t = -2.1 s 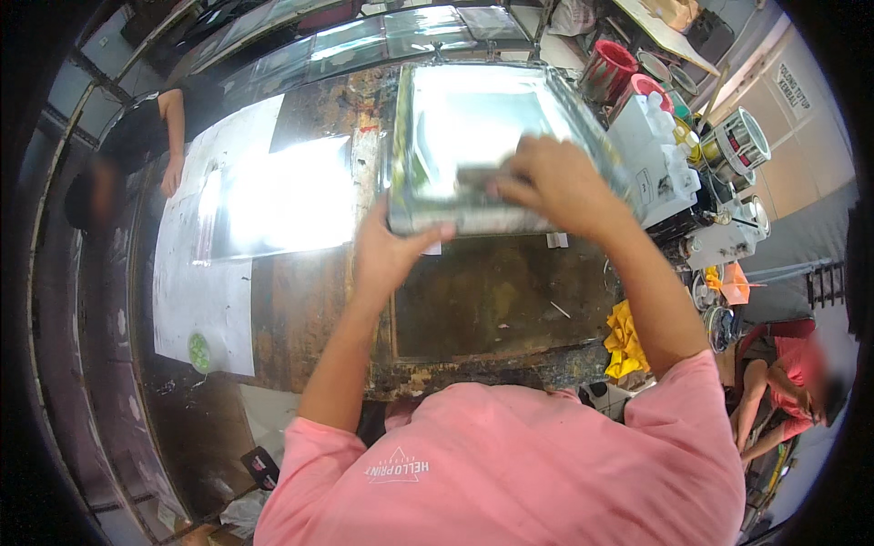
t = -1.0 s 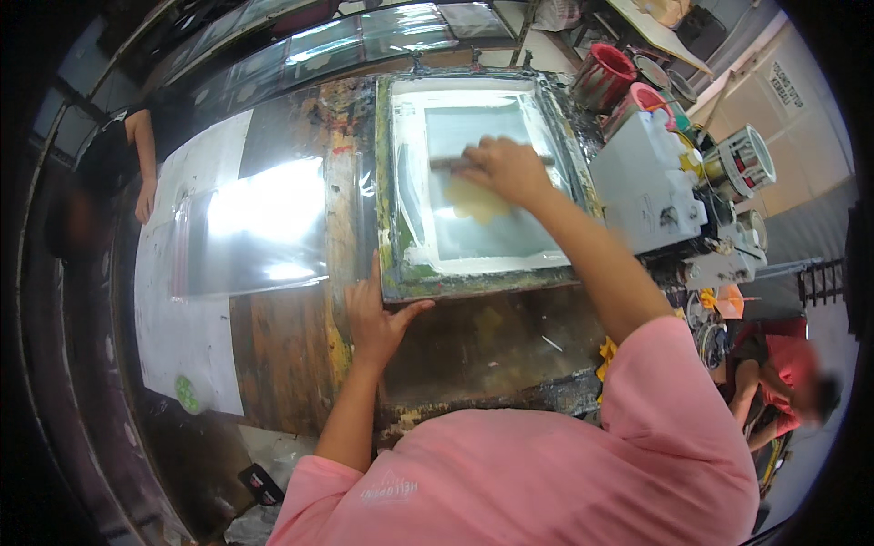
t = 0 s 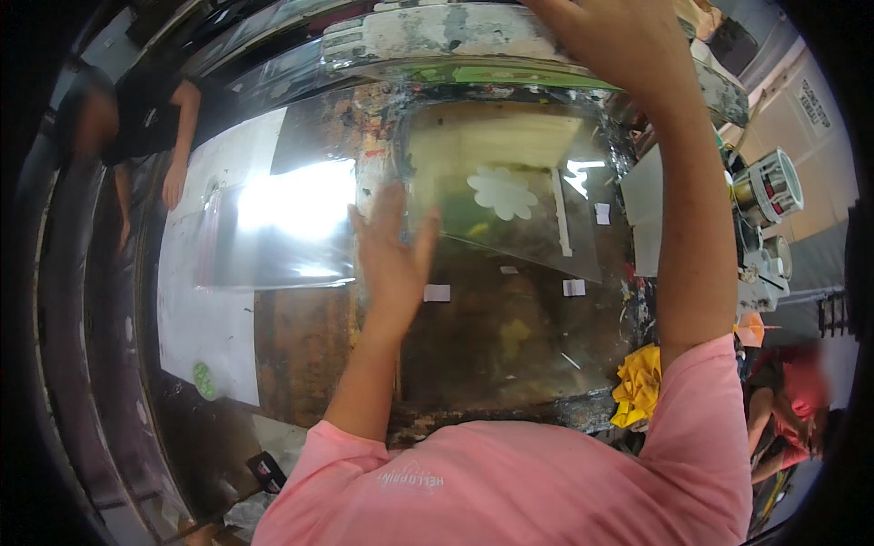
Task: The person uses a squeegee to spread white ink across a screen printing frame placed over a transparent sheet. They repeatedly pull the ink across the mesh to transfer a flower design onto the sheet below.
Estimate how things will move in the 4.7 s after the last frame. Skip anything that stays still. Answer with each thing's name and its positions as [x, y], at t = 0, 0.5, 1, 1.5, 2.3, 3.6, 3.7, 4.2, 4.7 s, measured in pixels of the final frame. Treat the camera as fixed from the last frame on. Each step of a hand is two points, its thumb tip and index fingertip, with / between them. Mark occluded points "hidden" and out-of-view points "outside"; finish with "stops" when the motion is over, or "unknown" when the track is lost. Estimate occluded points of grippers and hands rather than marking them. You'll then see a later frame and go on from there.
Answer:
wooden squeegee: [524, 109] [526, 18] [540, 89] [557, 41] hidden [514, 277] [517, 221] [501, 104] [519, 287]
screen printing frame: [526, 48] [493, 85] [489, 117] [510, 89] [499, 69] [508, 192] stops
transparent plastic sheet: [498, 191] [241, 224] [167, 244] [167, 244] [167, 244] hidden hidden hidden hidden
transparent plastic sheet: hidden hidden [154, 422] [206, 416] [544, 217] hidden hidden hidden hidden
left hand: [429, 225]/[391, 196] [248, 257]/[218, 246] [290, 290]/[260, 260] [365, 278]/[352, 247] [595, 304]/[567, 232] [459, 319]/[409, 265] [459, 313]/[409, 257] [460, 308]/[401, 248] [455, 318]/[397, 266]
right hand: outside/[560, 12] [480, 19]/[556, 33] [480, 96]/[577, 106] [478, 41]/[559, 41] outside/[573, 6] [497, 288]/[498, 263] [494, 236]/[498, 216] [475, 108]/[487, 98] [498, 297]/[522, 272]

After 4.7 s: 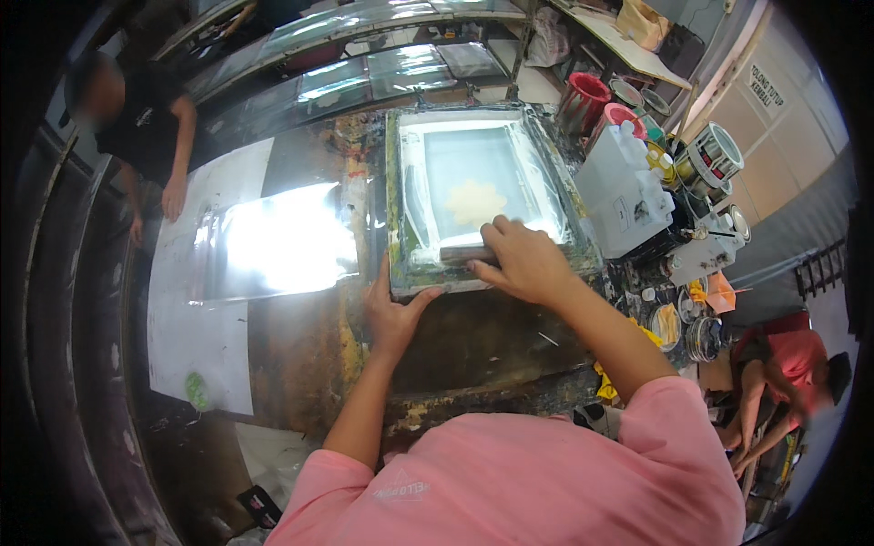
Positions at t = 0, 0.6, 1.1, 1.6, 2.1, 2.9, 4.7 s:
wooden squeegee: [492, 251] [482, 30] [473, 26] [477, 60] [475, 47] hidden [473, 138]
screen printing frame: [478, 191] [474, 86] [467, 80] [470, 97] [488, 89] [460, 88] [475, 187]
transparent plastic sheet: hidden [465, 165] [285, 185] [191, 226] [191, 226] [191, 226] hidden
transparent plastic sheet: hidden hidden hidden [236, 272] [346, 233] [506, 182] hidden
left hand: [439, 286]/[386, 248] [461, 270]/[408, 229] [291, 239]/[265, 220] [315, 279]/[295, 255] [452, 287]/[416, 239] [557, 282]/[528, 225] [437, 293]/[385, 244]
right hand: [475, 260]/[492, 239] [468, 28]/[498, 25] [454, 25]/[496, 27] [450, 65]/[491, 47] [443, 44]/[491, 40] [462, 14]/[509, 34] [452, 147]/[463, 139]

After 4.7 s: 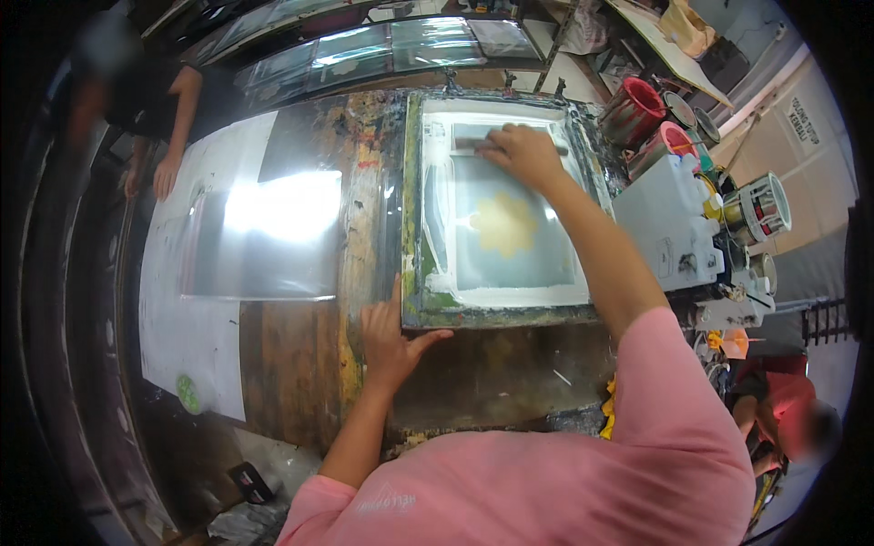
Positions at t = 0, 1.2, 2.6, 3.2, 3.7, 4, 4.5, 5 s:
wooden squeegee: [507, 146] hidden hidden hidden hidden [520, 295] [576, 197] [532, 194]
screen printing frame: [503, 205] [531, 70] [527, 97] [544, 79] [524, 112] [507, 215] [499, 209] [499, 209]
transparent plastic sheet: hidden [528, 226] [179, 242] hidden hidden hidden hidden hidden
transparent plastic sheet: hidden hidden [460, 250] [514, 240] [513, 272] hidden hidden hidden
left hand: [450, 337]/[393, 277] [432, 223]/[402, 190] [535, 339]/[507, 260] [595, 330]/[575, 258] [463, 237]/[388, 181] [464, 338]/[406, 268] [445, 345]/[387, 284] [440, 348]/[379, 285]
right hand: [480, 155]/[494, 144] outside/[581, 18] [527, 41]/[586, 66] outside/[604, 47] [541, 78]/[582, 77] [519, 303]/[521, 272] [574, 196]/[586, 196] [526, 200]/[538, 199]

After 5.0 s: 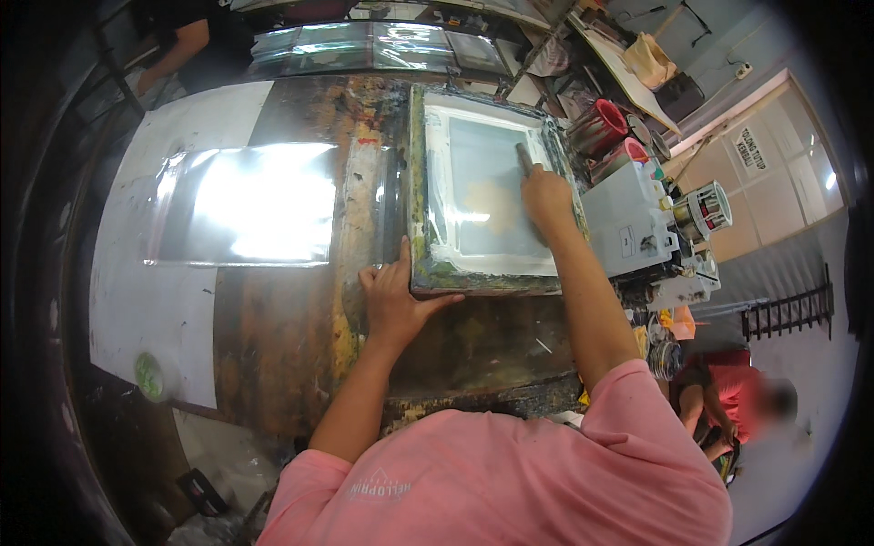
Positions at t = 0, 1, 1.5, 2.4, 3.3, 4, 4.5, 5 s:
wooden squeegee: [530, 175] [469, 161] [490, 212] [518, 260] [517, 162] [620, 140] [623, 107] [623, 74]
screen printing frame: [492, 188] [492, 188] [492, 188] [492, 188] [492, 188] [554, 156] [559, 74] [541, 94]
transparent plastic sheet: [538, 222] [538, 222] [538, 222] [538, 222] [538, 222] [538, 222] [554, 187] [338, 160]
left hand: [460, 301]/[402, 237] [464, 301]/[410, 231] [460, 297]/[410, 230] [460, 296]/[417, 241] [465, 287]/[416, 227] [541, 223]/[459, 154] [493, 210]/[457, 164] [252, 189]/[233, 155]
right hand: [525, 179]/[534, 180] [481, 172]/[453, 173] [508, 223]/[490, 206] [504, 278]/[508, 254] [496, 167]/[507, 160] [612, 145]/[623, 142] [632, 35]/[629, 52] [631, 74]/[636, 75]

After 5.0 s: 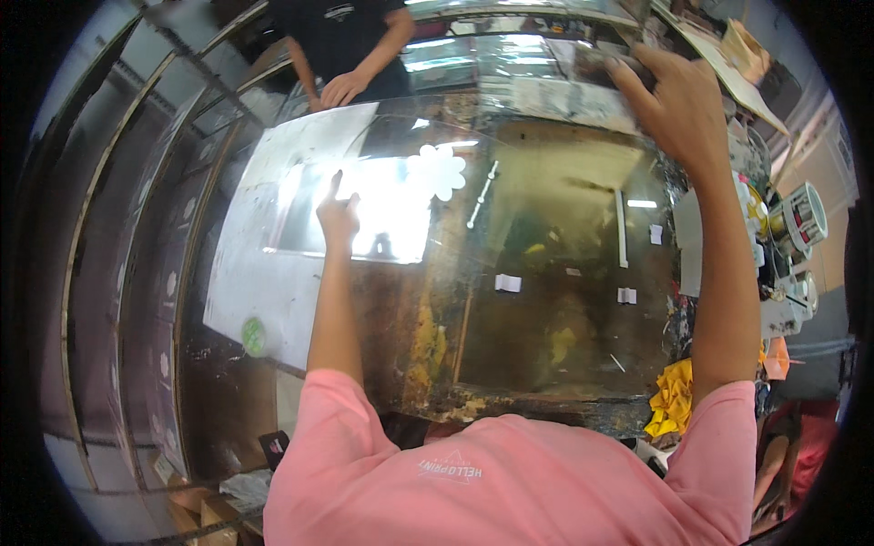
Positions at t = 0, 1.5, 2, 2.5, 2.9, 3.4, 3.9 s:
wooden squeegee: [615, 67] hidden hidden [595, 245] [578, 267] [592, 222] [608, 116]
screen printing frame: [580, 102] [608, 96] [602, 100] [590, 202] [574, 195] [583, 189] [597, 151]
transparent plastic sheet: [417, 175] [504, 97] [504, 97] hidden hidden hidden hidden
left hand: [355, 196]/[339, 170] [648, 310]/[631, 240] [641, 316]/[630, 254] [539, 278]/[501, 231] [521, 294]/[491, 240] [535, 250]/[488, 204] [542, 322]/[518, 257]
right hand: [613, 66]/[638, 64] [625, 41]/[648, 59] [616, 51]/[643, 70] [585, 247]/[602, 234] [566, 284]/[577, 267] [581, 232]/[600, 208] [592, 113]/[636, 131]

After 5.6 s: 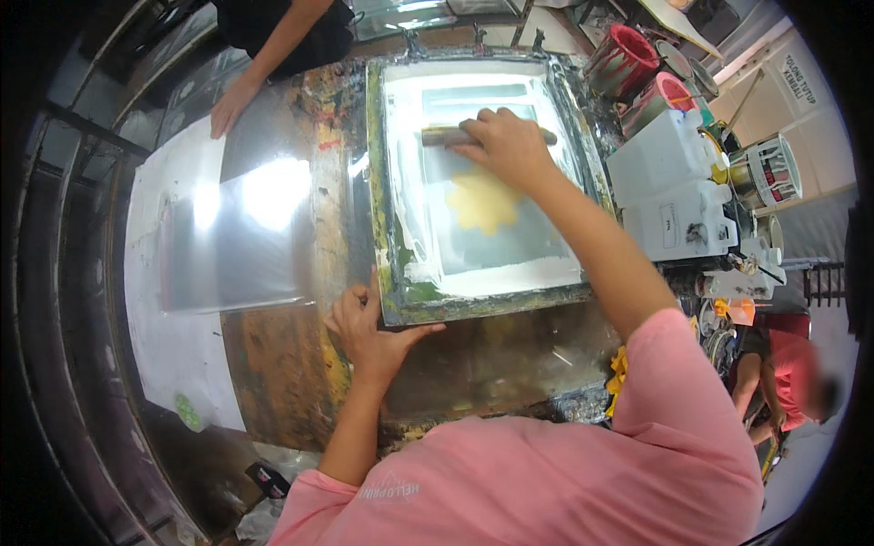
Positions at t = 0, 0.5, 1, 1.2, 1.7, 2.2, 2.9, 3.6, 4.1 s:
wooden squeegee: [488, 136] [500, 162] [573, 196] [581, 8] outside outside outside outside hidden
screen printing frame: [485, 184] [485, 184] [528, 170] [543, 72] [501, 24] [474, 40] [489, 46] [513, 50] [515, 42]
transparent plastic sheet: hidden hidden [500, 235] [500, 235] [523, 214] [288, 201] [223, 200] [223, 200] hidden
transparent plastic sheet: hidden hidden hidden hidden hidden hidden [214, 291] [493, 233] [506, 234]
left hand: [436, 330]/[379, 279] [437, 333]/[368, 281] [405, 282]/[318, 225] [448, 297]/[362, 234] [462, 286]/[408, 237] [232, 261]/[201, 242] [286, 304]/[267, 275] [595, 322]/[555, 243] [596, 308]/[562, 234]
right hand: [455, 157]/[471, 138] [464, 180]/[486, 165] [543, 221]/[590, 177] [585, 7]/[613, 32] outside outside/[615, 7] outside outside outside

